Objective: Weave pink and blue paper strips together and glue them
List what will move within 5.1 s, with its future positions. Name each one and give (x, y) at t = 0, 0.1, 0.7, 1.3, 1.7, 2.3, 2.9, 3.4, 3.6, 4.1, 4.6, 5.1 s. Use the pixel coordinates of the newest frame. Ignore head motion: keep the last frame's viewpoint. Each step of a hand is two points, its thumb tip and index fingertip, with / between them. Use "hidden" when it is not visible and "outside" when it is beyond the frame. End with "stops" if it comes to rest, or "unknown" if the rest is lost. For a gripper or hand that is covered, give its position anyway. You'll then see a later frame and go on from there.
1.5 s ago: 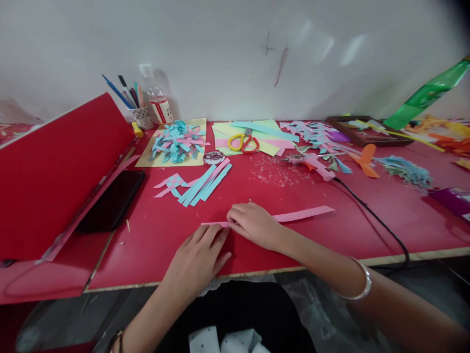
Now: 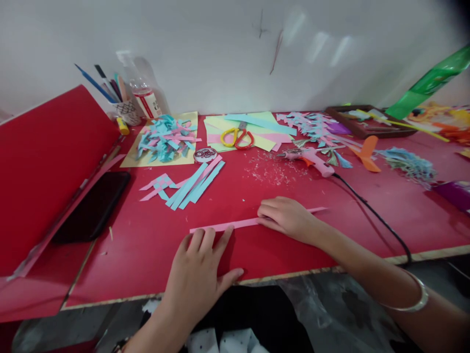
left hand: (237, 266)/(230, 229) (238, 266)/(230, 230) (260, 273)/(243, 225) (257, 272)/(241, 224) (255, 270)/(240, 224) (252, 268)/(240, 224) (254, 270)/(238, 225) (244, 238)/(240, 221) (239, 229)/(239, 225) (235, 227)/(228, 229) (202, 231)/(199, 234) (198, 227)/(205, 222)
right hand: (257, 220)/(264, 222) (260, 220)/(266, 222) (284, 217)/(289, 219) (293, 212)/(298, 217) (303, 211)/(310, 215) (312, 207)/(318, 211) (284, 227)/(272, 213) (263, 226)/(255, 219) (252, 227)/(248, 226) (257, 222)/(262, 223) (264, 220)/(270, 221) (294, 213)/(299, 215)

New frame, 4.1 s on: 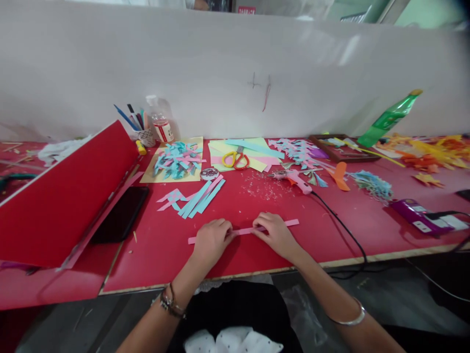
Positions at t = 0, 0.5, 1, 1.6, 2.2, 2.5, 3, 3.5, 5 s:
long pink paper strip: (244, 231) (243, 231) (244, 230) (248, 229) (237, 231) (246, 229) (246, 228) (244, 234) (227, 230)
left hand: (234, 233)/(228, 234) (208, 235)/(206, 238) (205, 231)/(210, 229) (247, 261)/(248, 231) (209, 272)/(210, 236) (209, 271)/(210, 236) (196, 271)/(200, 239) (216, 249)/(212, 225) (205, 233)/(201, 248)
right hand: (251, 229)/(255, 231) (257, 228)/(262, 229) (281, 223)/(285, 224) (281, 222)/(285, 224) (241, 251)/(241, 222) (228, 263)/(234, 230) (289, 239)/(292, 219) (244, 236)/(238, 230) (248, 226)/(250, 230)

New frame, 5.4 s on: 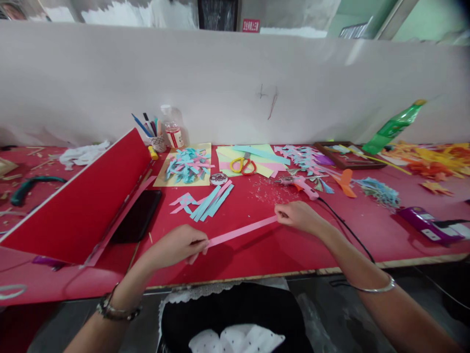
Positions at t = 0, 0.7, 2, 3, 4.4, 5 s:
long pink paper strip: (225, 237) (227, 239) (240, 237) hidden (226, 231) (238, 238)
left hand: (205, 244)/(200, 258) (208, 240)/(206, 247) (234, 236)/(227, 246) unknown
right hand: (280, 218)/(283, 221) (237, 237)/(239, 242) (244, 235)/(244, 238) (303, 214)/(307, 220) (269, 232)/(273, 243) (250, 235)/(255, 240)

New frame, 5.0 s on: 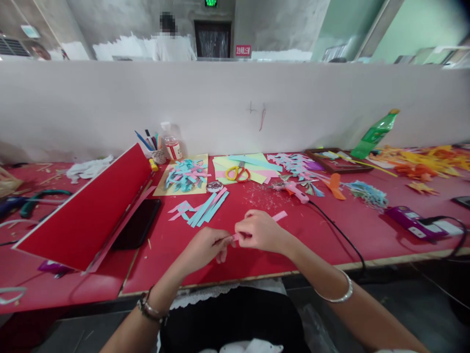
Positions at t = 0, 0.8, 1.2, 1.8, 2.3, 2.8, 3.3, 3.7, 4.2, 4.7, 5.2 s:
long pink paper strip: (231, 239) (217, 241) (223, 240) (218, 238) (231, 208) (206, 213) (238, 244) (231, 244) (231, 251) (223, 259) (223, 258)
left hand: (230, 237)/(227, 255) (211, 242)/(201, 259) (218, 243)/(212, 251) (196, 239)/(194, 245) (204, 236)/(213, 231) (198, 201)/(209, 205) (241, 221)/(251, 218) (234, 196)/(234, 202) (231, 196)/(229, 203) stops
right hand: (242, 235)/(247, 241) (252, 228)/(247, 225) (228, 242)/(235, 250) (251, 233)/(257, 243) (263, 221)/(262, 234) (263, 268)/(273, 282) (236, 190)/(243, 193) (232, 193)/(237, 197) (232, 198)/(234, 204) stops

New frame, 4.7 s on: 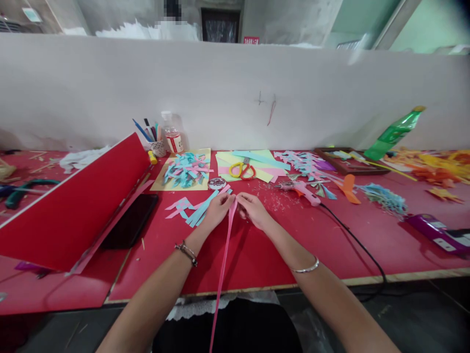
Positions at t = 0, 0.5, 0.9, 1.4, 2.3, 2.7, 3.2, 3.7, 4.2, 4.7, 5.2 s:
long pink paper strip: (223, 265) (223, 264) (232, 263) (234, 260) (241, 253) (239, 251) (241, 242) (236, 242) (242, 238) (239, 232) (235, 228)

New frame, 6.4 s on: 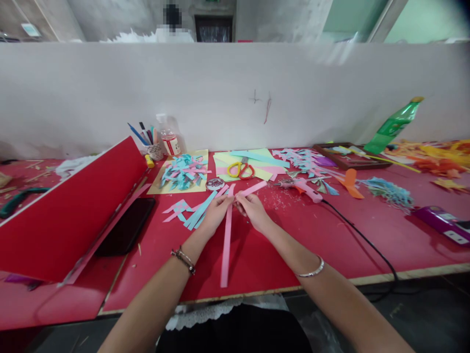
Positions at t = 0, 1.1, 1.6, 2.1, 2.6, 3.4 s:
long pink paper strip: (228, 220) (233, 216) (235, 213) (232, 211) stops
left hand: (234, 196)/(237, 206) (230, 194)/(229, 205) (231, 196)/(230, 206) (228, 194)/(227, 205) (235, 196)/(235, 206) (227, 193)/(226, 205)

